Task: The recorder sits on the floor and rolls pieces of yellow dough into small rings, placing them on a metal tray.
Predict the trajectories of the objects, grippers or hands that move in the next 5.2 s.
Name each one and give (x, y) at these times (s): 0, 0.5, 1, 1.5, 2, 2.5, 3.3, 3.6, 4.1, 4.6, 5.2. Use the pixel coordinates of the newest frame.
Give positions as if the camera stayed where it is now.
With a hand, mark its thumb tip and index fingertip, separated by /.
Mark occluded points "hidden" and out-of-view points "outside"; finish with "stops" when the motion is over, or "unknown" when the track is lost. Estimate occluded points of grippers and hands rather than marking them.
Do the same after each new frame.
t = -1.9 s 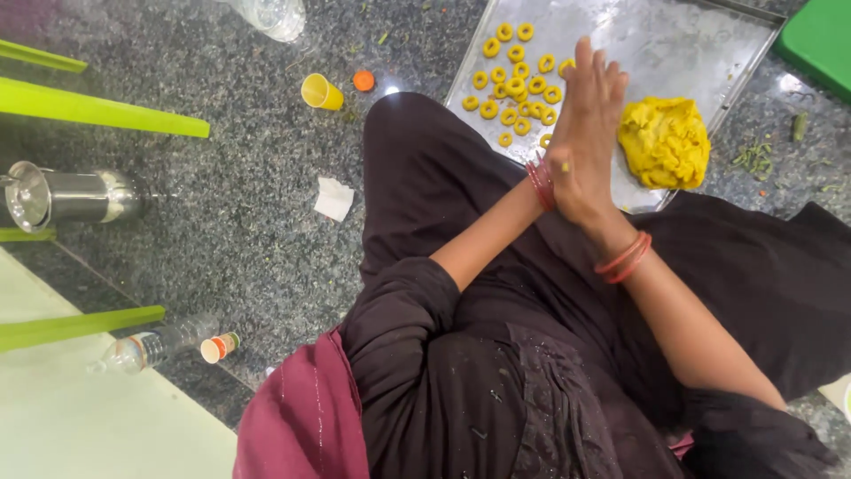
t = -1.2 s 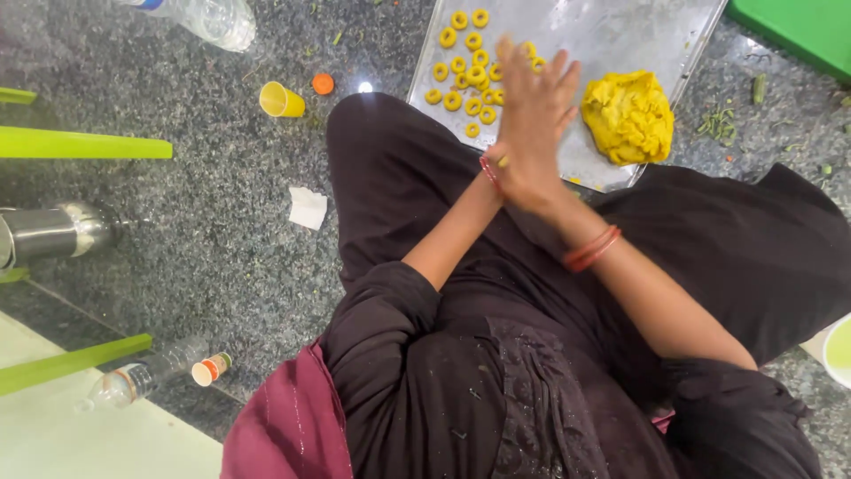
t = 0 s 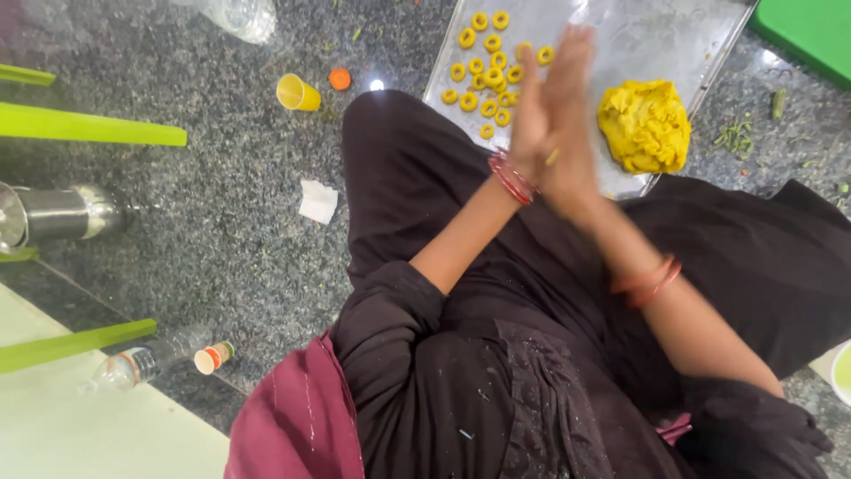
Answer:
left hand: (529, 64)/(578, 41) (510, 61)/(554, 21) (563, 80)/(574, 47) (588, 96)/(599, 76) (491, 43)/(494, 6) (583, 92)/(619, 85) (582, 105)/(619, 85) (554, 114)/(566, 70) (579, 131)/(580, 81) (548, 90)/(582, 62) (584, 105)/(606, 94)
right hand: (544, 141)/(573, 54) (510, 174)/(532, 71) (560, 98)/(585, 48) (602, 62)/(647, 15) (540, 153)/(546, 90) (599, 91)/(606, 44) (633, 57)/(647, 12) (542, 138)/(554, 66) (553, 134)/(580, 57) (607, 87)/(610, 35) (627, 60)/(677, 12)

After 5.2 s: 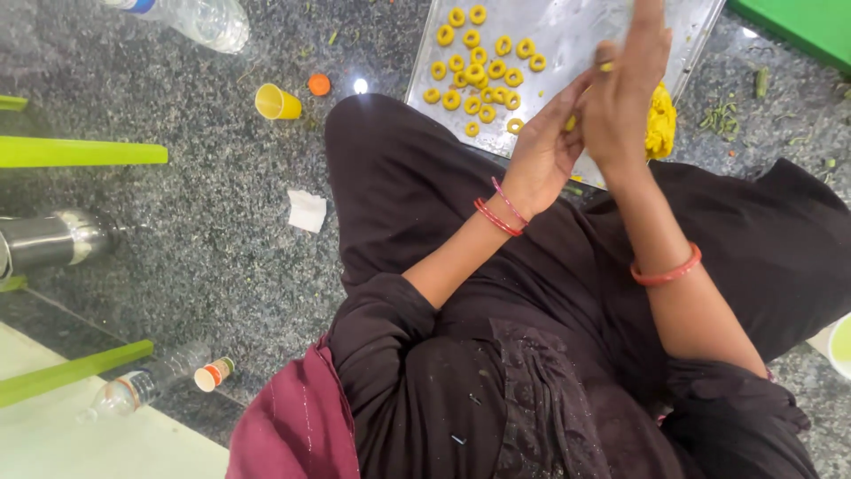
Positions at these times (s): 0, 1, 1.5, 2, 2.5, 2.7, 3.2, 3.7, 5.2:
left hand: (562, 95)/(583, 83) (527, 77)/(570, 42) (556, 75)/(589, 50) (549, 83)/(599, 59) (564, 64)/(614, 47) (552, 84)/(597, 62) (565, 113)/(582, 67) (529, 87)/(585, 80) (539, 73)/(593, 80)
right hand: (601, 48)/outside (531, 178)/(573, 60) (596, 80)/(644, 11) (573, 147)/(611, 27) (562, 137)/(584, 63) (564, 75)/(611, 22) (560, 82)/(605, 37) (556, 95)/(594, 25) (548, 101)/(569, 44)

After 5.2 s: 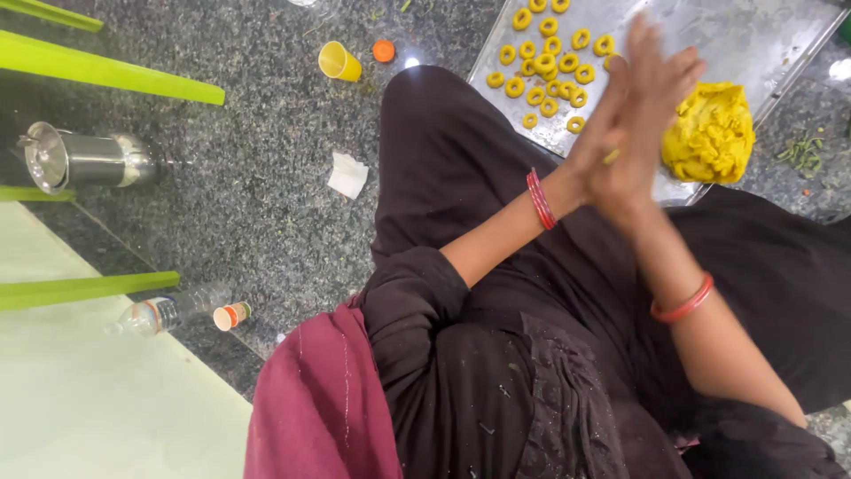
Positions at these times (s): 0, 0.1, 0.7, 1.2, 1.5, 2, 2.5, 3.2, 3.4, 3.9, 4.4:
left hand: (612, 72)/(669, 88) (623, 86)/(674, 59) (606, 67)/(670, 68) (565, 71)/(634, 67) (572, 82)/(618, 62) (574, 78)/(643, 81) (585, 79)/(659, 83) (588, 91)/(646, 94) (577, 84)/(637, 78) (573, 88)/(571, 22) (557, 50)/(599, 7)
right hand: (618, 104)/(653, 44) (623, 107)/(657, 37) (627, 93)/(680, 39) (604, 74)/(657, 36) (563, 102)/(601, 59) (632, 82)/(664, 29) (623, 80)/(672, 32) (640, 80)/(677, 35) (580, 115)/(611, 59) (609, 117)/(609, 77) (601, 141)/(616, 76)

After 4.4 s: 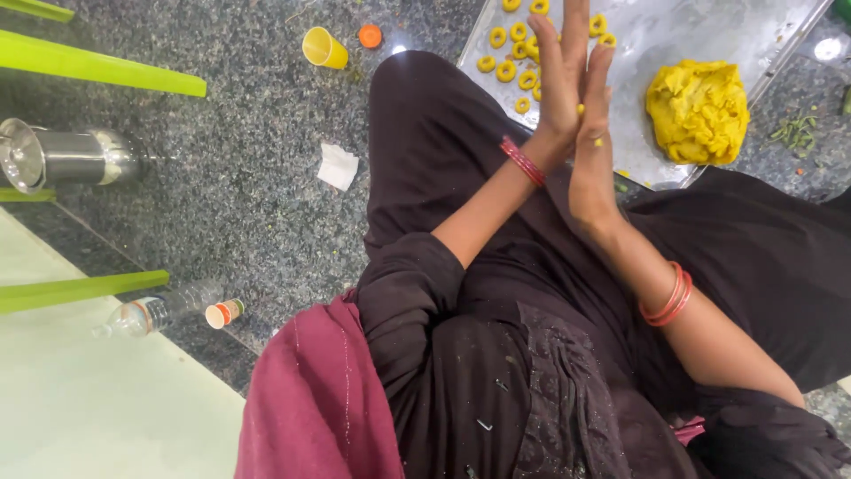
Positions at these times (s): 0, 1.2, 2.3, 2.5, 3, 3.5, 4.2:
small piece of yellow dough: (581, 109) (621, 62) (600, 85) (595, 87) (609, 110) (611, 116) (618, 104)
left hand: (546, 34)/outside (628, 78)/(617, 25) (597, 72)/(616, 40) (583, 49)/(608, 27) (596, 87)/(610, 70) (624, 98)/(639, 64) (616, 101)/(624, 66)
right hand: (592, 129)/(606, 61) (720, 34)/(687, 39) (613, 88)/(621, 66) (621, 87)/(612, 68) (623, 102)/(618, 92) (632, 109)/(643, 92) (638, 99)/(623, 89)

